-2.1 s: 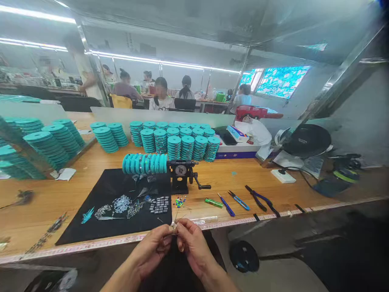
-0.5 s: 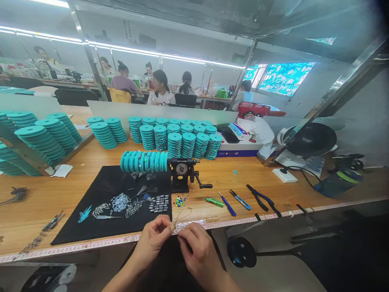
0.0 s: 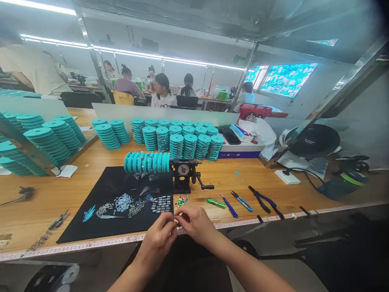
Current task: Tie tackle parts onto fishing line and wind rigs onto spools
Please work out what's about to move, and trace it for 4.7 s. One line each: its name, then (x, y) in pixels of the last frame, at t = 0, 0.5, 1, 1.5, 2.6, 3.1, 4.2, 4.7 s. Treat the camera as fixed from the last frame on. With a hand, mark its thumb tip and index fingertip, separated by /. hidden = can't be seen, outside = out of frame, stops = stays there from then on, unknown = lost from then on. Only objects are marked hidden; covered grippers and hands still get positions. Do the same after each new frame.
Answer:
fishing line with small tackle parts: (176, 222) (180, 218) (182, 229) (182, 224) (184, 223) (186, 221) (185, 230) (180, 222)
right hand: (177, 216)/(174, 219) (177, 219)/(177, 220) (180, 234)/(179, 233) (185, 220)/(180, 225) (189, 222)/(183, 226) (197, 213)/(196, 219) (185, 236)/(187, 239) (179, 215)/(178, 218)

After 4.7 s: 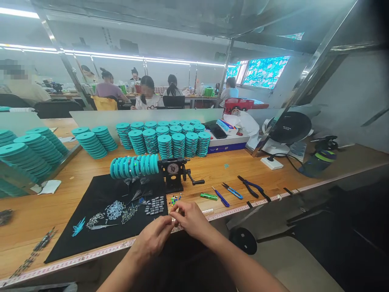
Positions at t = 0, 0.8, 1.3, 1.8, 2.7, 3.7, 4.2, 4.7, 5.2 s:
fishing line with small tackle parts: (173, 219) (175, 227) (175, 224) (177, 228) (176, 228) (176, 227) (172, 219) (173, 226) (173, 226)
right hand: (172, 212)/(171, 215) (180, 234)/(173, 237) (174, 211)/(173, 209) (180, 235)/(174, 238) (179, 234)/(175, 238) (175, 237)/(174, 240) (169, 217)/(170, 219) (175, 233)/(176, 229) (179, 228)/(172, 231)

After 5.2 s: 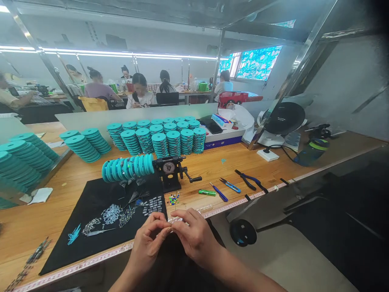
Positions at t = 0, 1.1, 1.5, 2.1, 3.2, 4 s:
left hand: (170, 227)/(171, 232) (174, 227)/(175, 236) (177, 228)/(181, 236) (174, 227)/(174, 235) (175, 225)/(176, 233) (172, 227)/(172, 232)
right hand: (177, 229)/(171, 232) (173, 239)/(176, 239) (172, 241)/(174, 239) (177, 237)/(179, 240) (176, 233)/(177, 236) (176, 234)/(178, 240)

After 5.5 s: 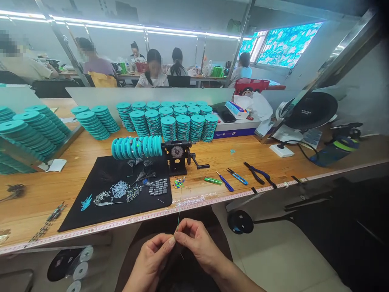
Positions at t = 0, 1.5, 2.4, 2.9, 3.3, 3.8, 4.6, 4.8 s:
fishing line with small tackle parts: (176, 233) (185, 243) (183, 240) (182, 237) (182, 242) (183, 242) (184, 241) (182, 238)
left hand: (175, 239)/(176, 246) (185, 249)/(183, 256) (182, 238)/(177, 251) (179, 238)/(175, 251) (180, 244)/(175, 258) (178, 243)/(178, 255) (179, 248)/(177, 258) (178, 243)/(177, 252)
right hand: (173, 235)/(177, 238) (189, 239)/(190, 246) (189, 236)/(188, 242) (192, 236)/(188, 238) (194, 237)/(191, 243) (194, 238)/(192, 242) (204, 233)/(202, 228) (209, 241)/(207, 244)

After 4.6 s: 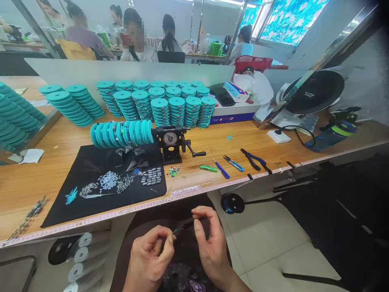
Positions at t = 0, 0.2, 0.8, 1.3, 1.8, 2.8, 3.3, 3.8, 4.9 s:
left hand: (174, 239)/(172, 248) (173, 234)/(172, 243) (171, 236)/(174, 239) (167, 236)/(169, 245) (169, 239)/(172, 241) (174, 236)/(174, 236) (175, 239)/(176, 236) (173, 235)/(171, 238) (175, 231)/(175, 242)
right hand: (200, 222)/(198, 217) (205, 231)/(203, 234) (188, 226)/(185, 233) (207, 215)/(204, 217) (192, 228)/(189, 224) (188, 222)/(191, 227) (190, 223)/(192, 224) (190, 226)/(193, 226) (194, 216)/(199, 220)

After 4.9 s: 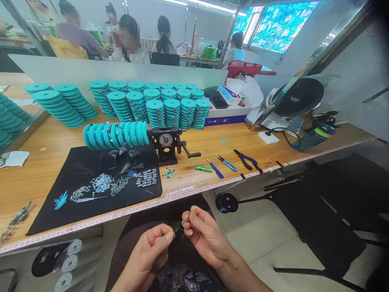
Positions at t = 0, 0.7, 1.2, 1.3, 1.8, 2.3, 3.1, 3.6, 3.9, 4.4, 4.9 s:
left hand: (171, 232)/(172, 242) (169, 230)/(171, 239) (168, 229)/(169, 236) (168, 228)/(169, 236) (173, 230)/(172, 237) (172, 233)/(173, 238) (175, 227)/(176, 233) (181, 225)/(177, 238) (178, 227)/(179, 239) (182, 229)/(180, 244) (184, 230)/(183, 244)
right hand: (190, 215)/(194, 219) (190, 218)/(188, 213) (195, 229)/(196, 221) (196, 229)/(196, 222) (186, 223)/(180, 222) (189, 225)/(184, 228) (187, 223)/(181, 227) (179, 231)/(178, 224) (181, 223)/(183, 230) (186, 222)/(188, 232) (187, 221)/(188, 232)

